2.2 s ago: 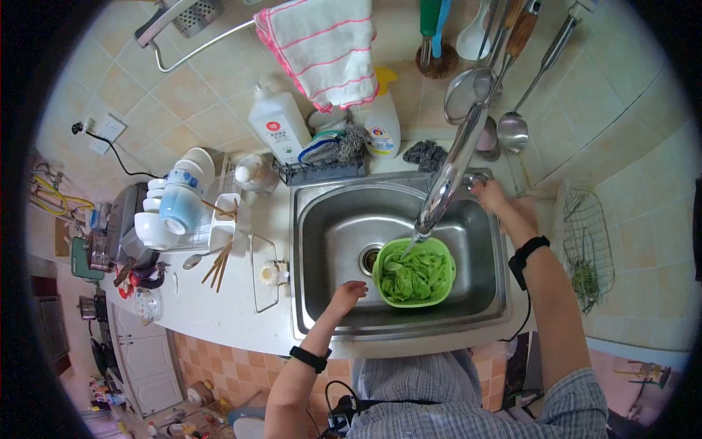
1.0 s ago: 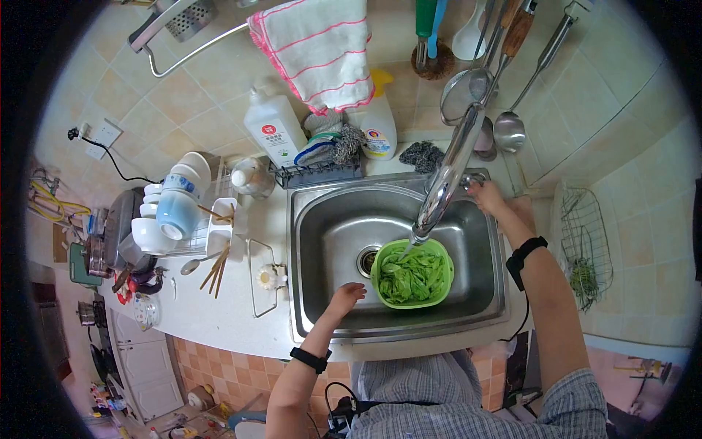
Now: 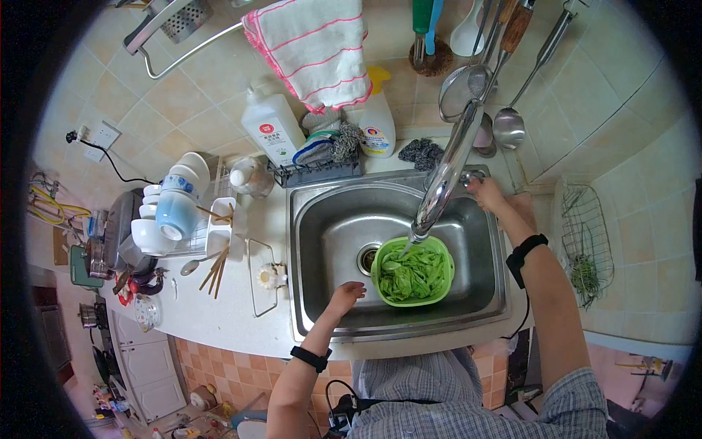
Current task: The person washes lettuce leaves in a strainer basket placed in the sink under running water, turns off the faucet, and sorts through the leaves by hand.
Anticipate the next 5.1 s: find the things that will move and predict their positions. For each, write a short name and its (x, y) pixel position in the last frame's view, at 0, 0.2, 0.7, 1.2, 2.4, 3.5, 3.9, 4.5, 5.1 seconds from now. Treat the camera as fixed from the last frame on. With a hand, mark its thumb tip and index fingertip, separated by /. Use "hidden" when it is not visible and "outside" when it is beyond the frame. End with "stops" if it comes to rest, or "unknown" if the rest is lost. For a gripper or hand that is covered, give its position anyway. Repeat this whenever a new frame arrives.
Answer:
left hand: (361, 286)/(364, 284) (361, 287)/(364, 284) (361, 289)/(364, 284) (359, 291)/(363, 285) (364, 290)/(368, 286) (362, 290)/(366, 287) (361, 291)/(365, 286) (364, 290)/(366, 285) (397, 286)/(391, 264)
right hand: (469, 178)/(471, 192) (469, 178)/(471, 191) (469, 178)/(469, 190) (471, 179)/(475, 189) (469, 178)/(471, 191) (470, 180)/(471, 192) (470, 179)/(470, 191) (469, 180)/(471, 191) (456, 225)/(457, 216)

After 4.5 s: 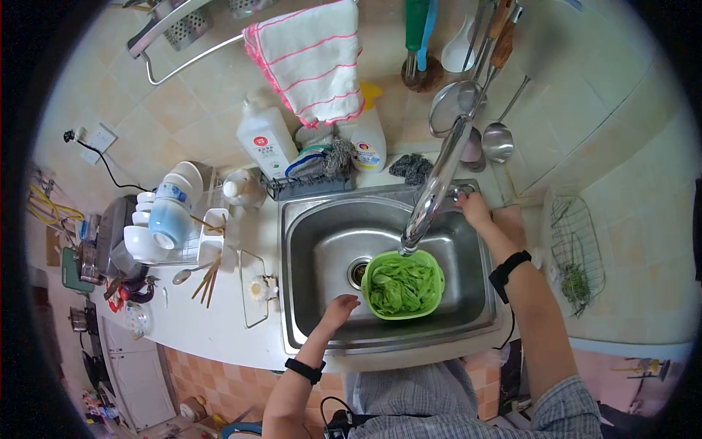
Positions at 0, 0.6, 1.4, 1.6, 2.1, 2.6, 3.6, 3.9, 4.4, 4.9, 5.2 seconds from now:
left hand: (355, 303)/(357, 298) (387, 299)/(382, 278) (391, 304)/(396, 270) (389, 301)/(392, 268) (390, 297)/(386, 269) (393, 307)/(399, 266) (391, 297)/(388, 272) (381, 291)/(378, 275) (385, 296)/(383, 278) (384, 297)/(380, 282) (375, 301)/(369, 292)
right hand: (459, 194)/(460, 205) (446, 238)/(447, 230) (409, 281)/(403, 266) (415, 290)/(411, 273) (417, 288)/(413, 264) (463, 198)/(466, 201) (460, 191)/(463, 197) stops

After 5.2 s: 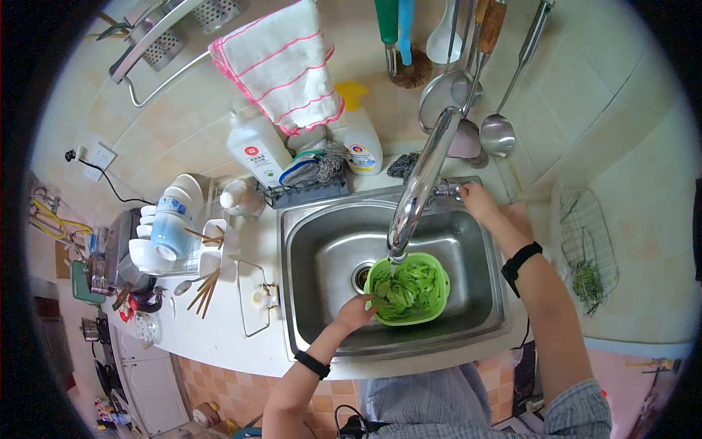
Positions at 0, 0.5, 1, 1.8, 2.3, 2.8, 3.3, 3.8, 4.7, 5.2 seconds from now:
left hand: (376, 307)/(371, 298) (352, 320)/(349, 312) (346, 328)/(343, 321) unknown
right hand: (460, 188)/(463, 194) (459, 188)/(462, 193) (460, 187)/(463, 190) (461, 187)/(465, 193) (460, 187)/(464, 191) (460, 188)/(465, 195) (459, 190)/(468, 194) (416, 293)/(416, 267) (413, 298)/(410, 281) (417, 305)/(412, 269)

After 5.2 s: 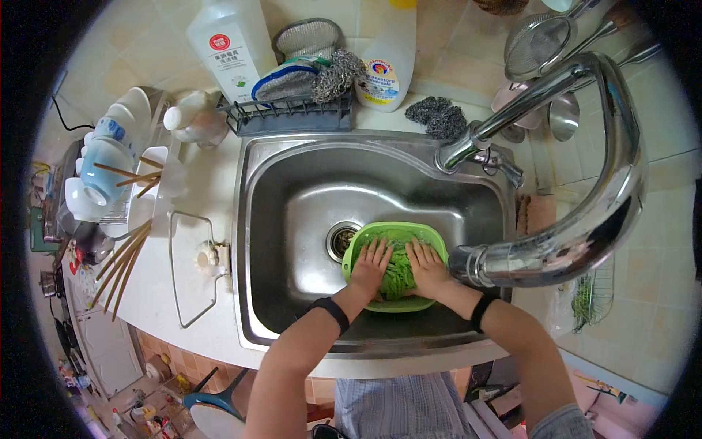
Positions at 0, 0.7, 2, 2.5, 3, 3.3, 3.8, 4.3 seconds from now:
left hand: (379, 291)/(390, 246) (386, 287)/(387, 264) (374, 269)/(377, 252) (389, 294)/(382, 238) (374, 277)/(374, 266) (383, 279)/(377, 261) (392, 290)/(389, 248) (381, 273)/(380, 253)
right hand: (408, 290)/(410, 245) (420, 281)/(411, 251) (434, 264)/(430, 248) (413, 288)/(419, 245) (416, 270)/(414, 256) (426, 272)/(430, 255) (416, 276)/(416, 253) (420, 268)/(423, 251)

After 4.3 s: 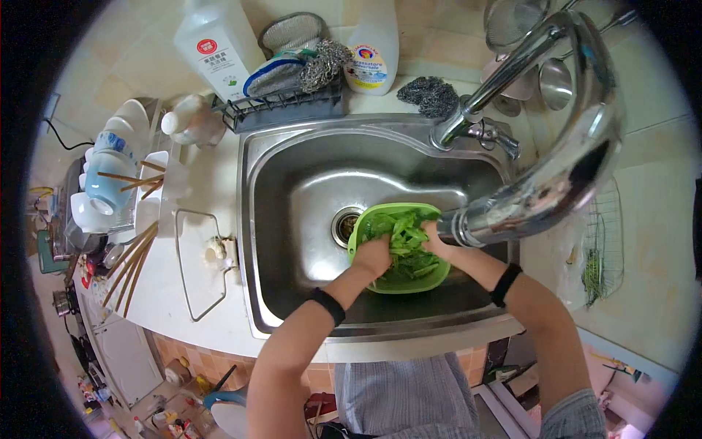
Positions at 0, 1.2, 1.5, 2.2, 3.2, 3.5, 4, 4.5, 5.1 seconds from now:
green lettuce leaves: (405, 241) (390, 246) (398, 254) (399, 247) (404, 249) (398, 250) (407, 250) (407, 248) (417, 252)
left hand: (386, 255)/(384, 235) (385, 227)/(401, 230) (394, 231)/(411, 231) (394, 278)/(384, 233) (394, 277)/(386, 227) (386, 273)/(387, 228) (391, 252)/(386, 233) (400, 246)/(389, 233) (406, 263)/(401, 225)
right hand: (426, 248)/(427, 231) (393, 265)/(393, 238) (420, 252)/(415, 241) (412, 263)/(413, 238) (428, 266)/(425, 230) (413, 262)/(410, 228) (413, 246)/(417, 244) (423, 244)/(429, 235) (449, 251)/(438, 240)

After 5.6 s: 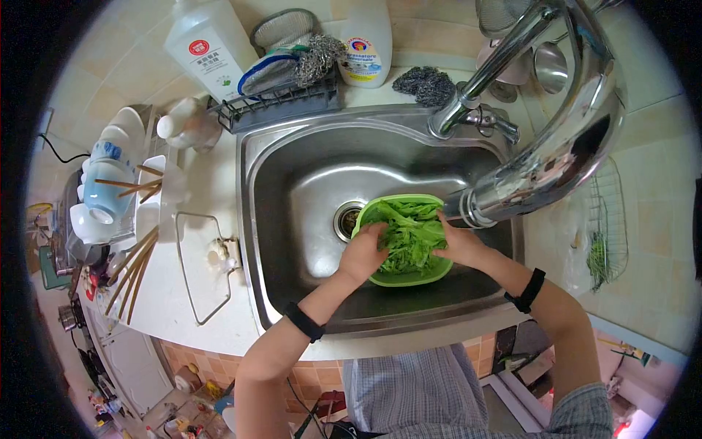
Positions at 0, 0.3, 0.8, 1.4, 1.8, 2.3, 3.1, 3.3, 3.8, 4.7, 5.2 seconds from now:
left hand: (388, 253)/(383, 225) (397, 272)/(390, 222) (384, 251)/(384, 219) (394, 265)/(388, 235) (392, 271)/(393, 224) (389, 253)/(385, 240) (387, 262)/(388, 218) (384, 255)/(385, 226) (396, 249)/(389, 238) (386, 260)/(370, 230) (384, 265)/(372, 234)
right hand: (435, 255)/(441, 212) (424, 265)/(412, 220) (419, 246)/(417, 221) (416, 243)/(422, 220) (423, 268)/(410, 220) (416, 258)/(416, 237) (419, 265)/(418, 222) (417, 261)/(412, 222) (423, 244)/(422, 225) (429, 240)/(430, 212) (430, 244)/(432, 218)

